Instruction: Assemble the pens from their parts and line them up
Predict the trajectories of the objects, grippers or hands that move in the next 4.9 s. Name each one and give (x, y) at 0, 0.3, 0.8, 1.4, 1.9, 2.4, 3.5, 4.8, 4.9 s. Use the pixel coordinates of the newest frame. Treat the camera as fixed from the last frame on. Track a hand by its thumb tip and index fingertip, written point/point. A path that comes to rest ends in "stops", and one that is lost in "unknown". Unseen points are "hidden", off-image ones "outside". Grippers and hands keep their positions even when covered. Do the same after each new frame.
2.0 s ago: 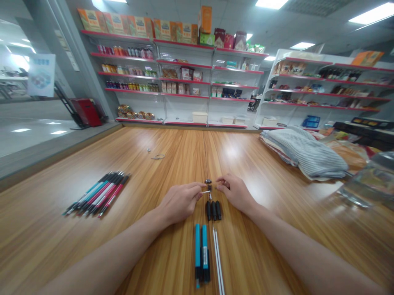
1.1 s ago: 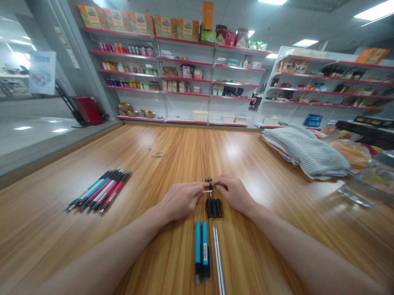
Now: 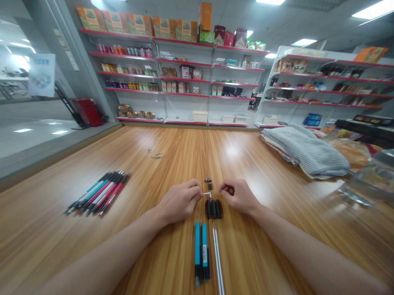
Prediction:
white pen refill: (206, 194) (209, 204) (210, 208) (210, 207) (212, 201) (219, 191) (240, 258) (221, 260) (220, 259)
left hand: (201, 195)/(200, 199) (202, 205)/(202, 209) (204, 210)/(203, 213) (203, 209)/(202, 213) (204, 205)/(202, 208) (202, 197)/(200, 203) (203, 199)/(199, 205) (202, 194)/(198, 201) (196, 183)/(201, 186)
right hand: (223, 192)/(220, 192) (225, 203)/(220, 200) (223, 205)/(218, 201) (222, 207)/(217, 201) (219, 205)/(215, 199) (229, 183)/(233, 188) (234, 251)/(249, 267) (221, 246)/(237, 265) (224, 223)/(235, 236)

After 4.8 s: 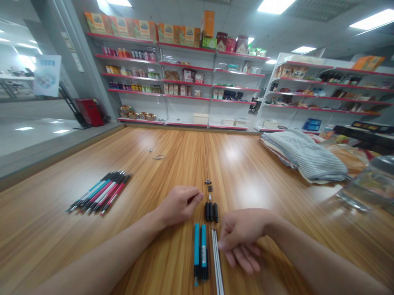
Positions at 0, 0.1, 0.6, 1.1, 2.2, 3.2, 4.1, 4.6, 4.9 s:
red pen barrel: hidden hidden (199, 194) (214, 189) (221, 188) (219, 190) stops
left hand: (202, 195)/(198, 203) (197, 184)/(201, 188) (194, 177)/(200, 174) (208, 194)/(209, 193) (198, 196)/(202, 200) (192, 200)/(205, 202) (196, 201)/(208, 204) stops
right hand: (220, 247)/(235, 266) (223, 224)/(234, 237) (210, 211)/(201, 199) (222, 181)/(219, 185) (229, 178)/(226, 185) (226, 179)/(224, 187) stops

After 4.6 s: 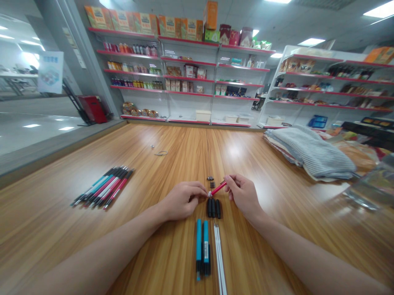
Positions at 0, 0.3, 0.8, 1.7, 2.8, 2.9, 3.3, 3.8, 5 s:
red pen barrel: (220, 187) (220, 187) (220, 186) (212, 250) (187, 240) (184, 239) (175, 235) (172, 247) (187, 249)
left hand: (198, 198)/(212, 200) (197, 199)/(212, 200) (198, 197)/(212, 199) (185, 193)/(181, 200) outside outside (189, 212)/(184, 212) (193, 226)/(186, 222) (204, 202)/(201, 202)
right hand: (227, 176)/(225, 183) (228, 176)/(225, 183) (228, 176)/(226, 183) (215, 200)/(213, 190) (222, 189)/(217, 191) (222, 188)/(218, 191) (221, 188)/(217, 191) (222, 203)/(216, 202) (225, 201)/(227, 205)

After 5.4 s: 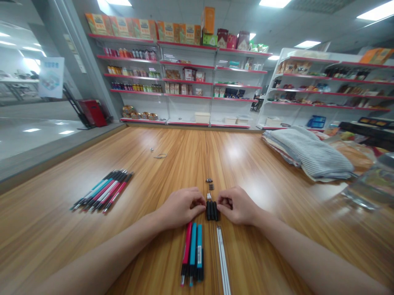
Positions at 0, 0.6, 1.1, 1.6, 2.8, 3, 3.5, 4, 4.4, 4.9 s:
red pen barrel: (187, 252) (187, 252) (187, 252) (194, 252) (197, 251) (197, 250) (196, 252) (195, 248) stops
blue pen barrel: (193, 253) (193, 253) (193, 253) (200, 253) (203, 252) (203, 252) (201, 253) stops
blue pen barrel with label: (199, 253) (199, 253) (199, 253) (207, 252) (210, 251) (210, 251) (208, 252) stops
left hand: (206, 207)/(205, 208) (199, 205)/(198, 207) (182, 257)/(180, 256) (192, 260)/(190, 261) (196, 260)/(185, 261) (193, 271)/(185, 271) (194, 273)/(186, 274) (189, 267)/(183, 267) (190, 267)/(183, 266) (191, 259)/(185, 261)
right hand: (221, 207)/(222, 209) (222, 208)/(223, 209) (218, 242)/(213, 241) (216, 246)/(211, 246) (225, 252)/(218, 247) (219, 253)/(215, 247) (217, 252)/(213, 247) (233, 238)/(217, 243) (230, 239)/(219, 245) (224, 241)/(217, 244)

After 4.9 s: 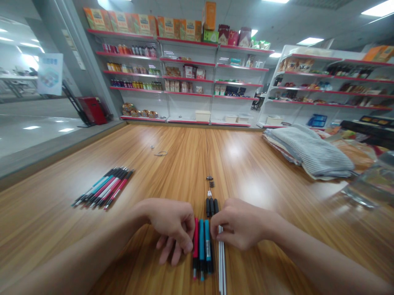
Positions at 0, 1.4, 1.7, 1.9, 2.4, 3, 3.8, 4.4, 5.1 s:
white pen refill: (224, 260) (225, 244) stops
red pen with black grip: (119, 189) (124, 195) (135, 192) (183, 179) (203, 182) (206, 188) stops
left hand: (192, 254)/(186, 256) (127, 194)/(123, 191) (144, 184)/(136, 186) (181, 184)/(176, 186) (196, 185)/(196, 185) (196, 194)/(200, 197) (204, 191)/(205, 191) (207, 192)/(204, 194) (205, 193)/(207, 191)
right hand: (224, 237)/(217, 241) (228, 183)/(227, 184) (228, 181)/(227, 182) (224, 184)/(224, 173) (213, 186)/(213, 186) (214, 189)/(218, 196) (216, 184)/(223, 196) (215, 186)/(221, 197) (213, 188)/(217, 196)

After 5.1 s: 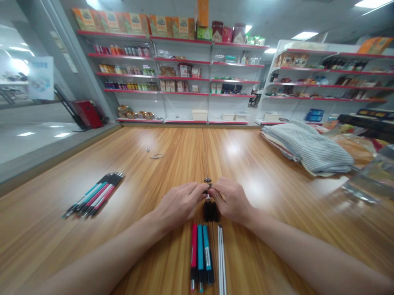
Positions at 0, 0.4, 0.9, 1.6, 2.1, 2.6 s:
red pen with black grip: (205, 192) (205, 193) (180, 193) (156, 198) stops
left hand: (202, 197)/(205, 194) (204, 198)/(205, 196) (199, 194)/(201, 189) (194, 184)/(195, 187) (194, 187)/(195, 188) (196, 187)/(196, 187)
right hand: (211, 191)/(216, 200) (211, 192)/(215, 201) (218, 182)/(214, 184) (217, 174)/(214, 174) (216, 177)/(212, 176) (216, 178)/(211, 177)

